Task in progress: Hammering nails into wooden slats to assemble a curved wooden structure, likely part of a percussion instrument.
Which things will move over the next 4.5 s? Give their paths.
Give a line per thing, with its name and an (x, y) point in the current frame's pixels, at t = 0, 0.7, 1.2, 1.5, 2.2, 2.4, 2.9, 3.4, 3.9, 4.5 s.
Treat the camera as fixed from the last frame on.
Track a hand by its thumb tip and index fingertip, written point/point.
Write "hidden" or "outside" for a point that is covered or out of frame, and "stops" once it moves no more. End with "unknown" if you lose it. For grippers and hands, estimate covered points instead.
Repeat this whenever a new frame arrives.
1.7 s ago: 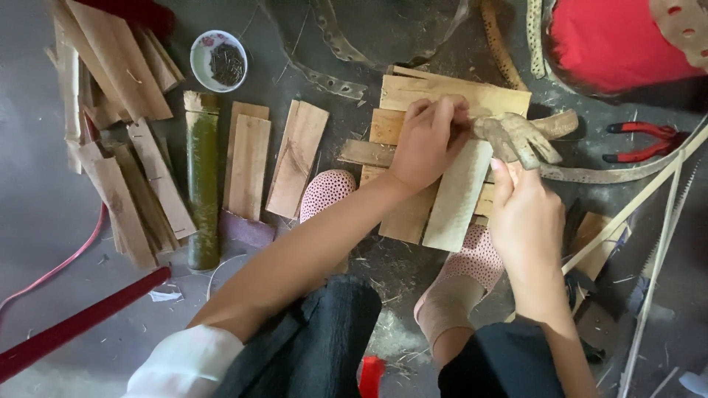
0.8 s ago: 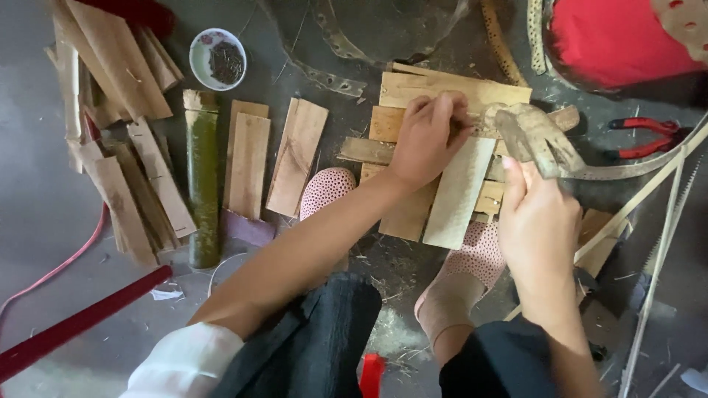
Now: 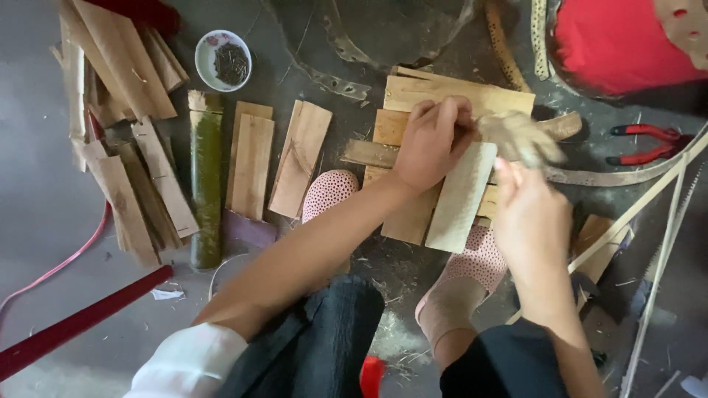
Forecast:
claw hammer with wooden handle: (519, 147) (514, 145) (520, 147) (524, 147) (523, 151) (512, 149) (528, 152) (516, 147) (538, 159) (549, 235)
left hand: (468, 135)/(466, 110) (469, 136)/(465, 111) (469, 136)/(465, 111) (469, 137)/(463, 110) (467, 136)/(464, 109) (469, 136)/(465, 111) (472, 136)/(464, 112) (468, 135)/(466, 110) (468, 135)/(464, 112) (355, 151)/(338, 119)
right hand: (504, 169)/(514, 175) (500, 163)/(506, 178) (507, 171)/(515, 180) (511, 167)/(519, 179) (509, 172)/(519, 183) (499, 169)/(505, 183) (505, 167)/(513, 191) (500, 170)/(505, 183) (516, 174)/(519, 189) (534, 241)/(545, 254)

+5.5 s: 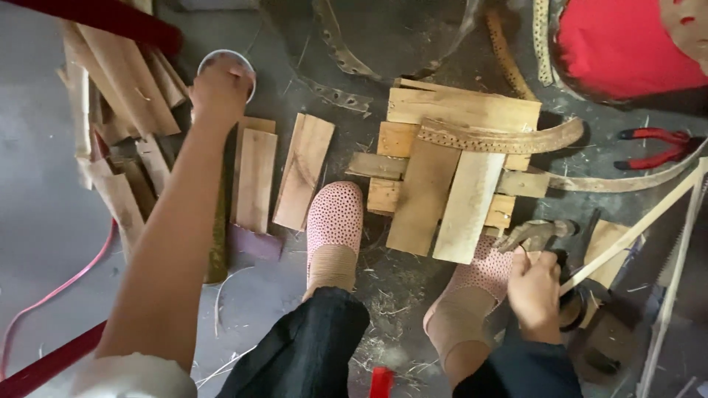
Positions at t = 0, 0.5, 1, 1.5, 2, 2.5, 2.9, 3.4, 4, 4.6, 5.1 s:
small metal nail: hidden hidden hidden hidden hidden (460, 148) (466, 216) (468, 227) hidden hidden hidden
left hand: (244, 75)/(242, 74) (245, 90)/(242, 86) (239, 78)/(235, 78) (234, 84)/(228, 65) (309, 91)/(295, 62) (457, 160)/(453, 134) (465, 220)/(466, 207) (459, 225)/(458, 226) (450, 138)/(451, 130) (454, 133)/(457, 127) (457, 134)/(458, 131)
right hand: (523, 253)/(541, 261) (524, 252)/(541, 261) (525, 253)/(540, 261) (522, 252)/(540, 261) (551, 248)/(563, 244) (505, 225)/(510, 218) (462, 227)/(463, 227) (463, 239)/(471, 236) (448, 229)/(464, 191) (434, 229)/(441, 186) (438, 228)/(441, 185)

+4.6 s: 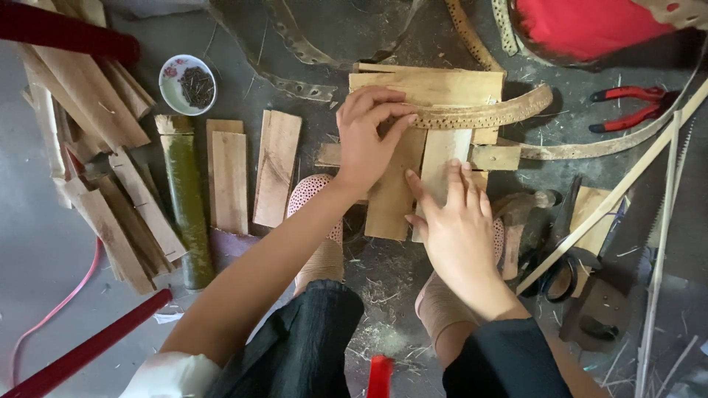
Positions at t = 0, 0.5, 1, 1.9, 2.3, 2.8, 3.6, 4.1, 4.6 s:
claw hammer with wooden handle: (517, 214) (517, 214) (517, 214) (517, 214) (514, 217) (526, 223) (453, 136) (459, 136) (451, 136)
left hand: (415, 116)/(416, 110) (417, 116)/(417, 114) (418, 117)/(415, 117) (416, 121)/(412, 118) stops
right hand: (406, 214)/(408, 171) (410, 214)/(408, 170) (411, 212)/(408, 172) (492, 200)/(499, 179) (505, 240)/(522, 240) (518, 243)/(524, 244) (447, 168)/(465, 148) (445, 166)/(465, 149) (443, 167)/(463, 156)

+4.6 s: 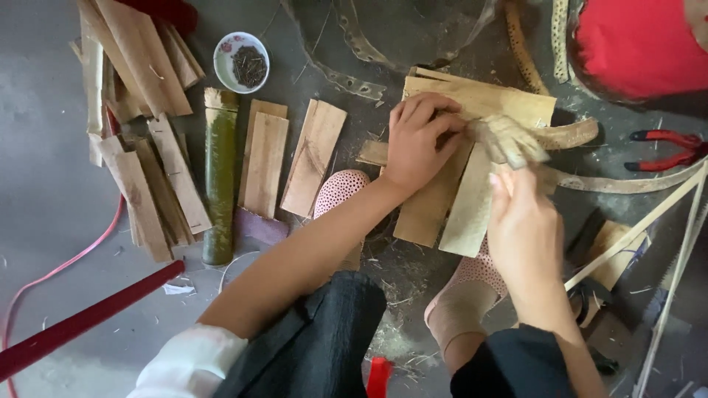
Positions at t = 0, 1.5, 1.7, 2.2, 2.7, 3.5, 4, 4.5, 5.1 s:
claw hammer with wooden handle: (507, 149) (506, 148) (506, 148) (504, 147) (506, 145) (510, 144) (512, 143) (528, 146) (506, 147)
right hand: (493, 179)/(513, 171) (491, 176)/(507, 178) (492, 176)/(508, 179) (493, 176)/(511, 171) (503, 179)/(517, 172) (502, 175)/(517, 169) (500, 172)/(517, 167) (512, 179)/(523, 163) (495, 176)/(513, 171)

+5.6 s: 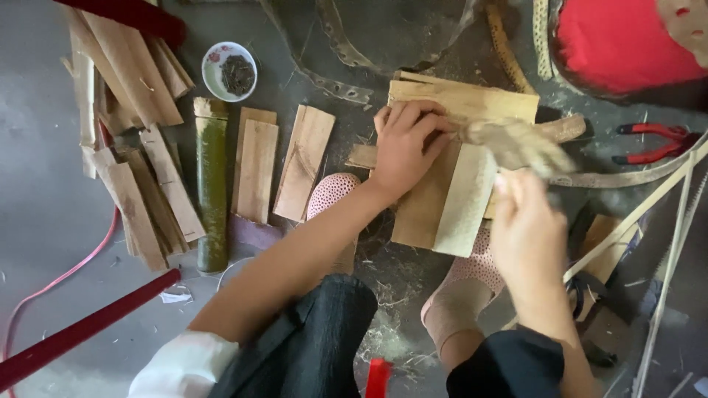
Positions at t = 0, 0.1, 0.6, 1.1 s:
claw hammer with wooden handle: (519, 155) (549, 165) (553, 225) (568, 249)
left hand: (451, 133)/(448, 128) (448, 138)/(446, 120) (462, 239)/(482, 195) (459, 240)/(483, 196)
right hand: (500, 186)/(511, 178) (528, 194)/(535, 189) (537, 248)/(541, 248) (549, 257)/(561, 260)

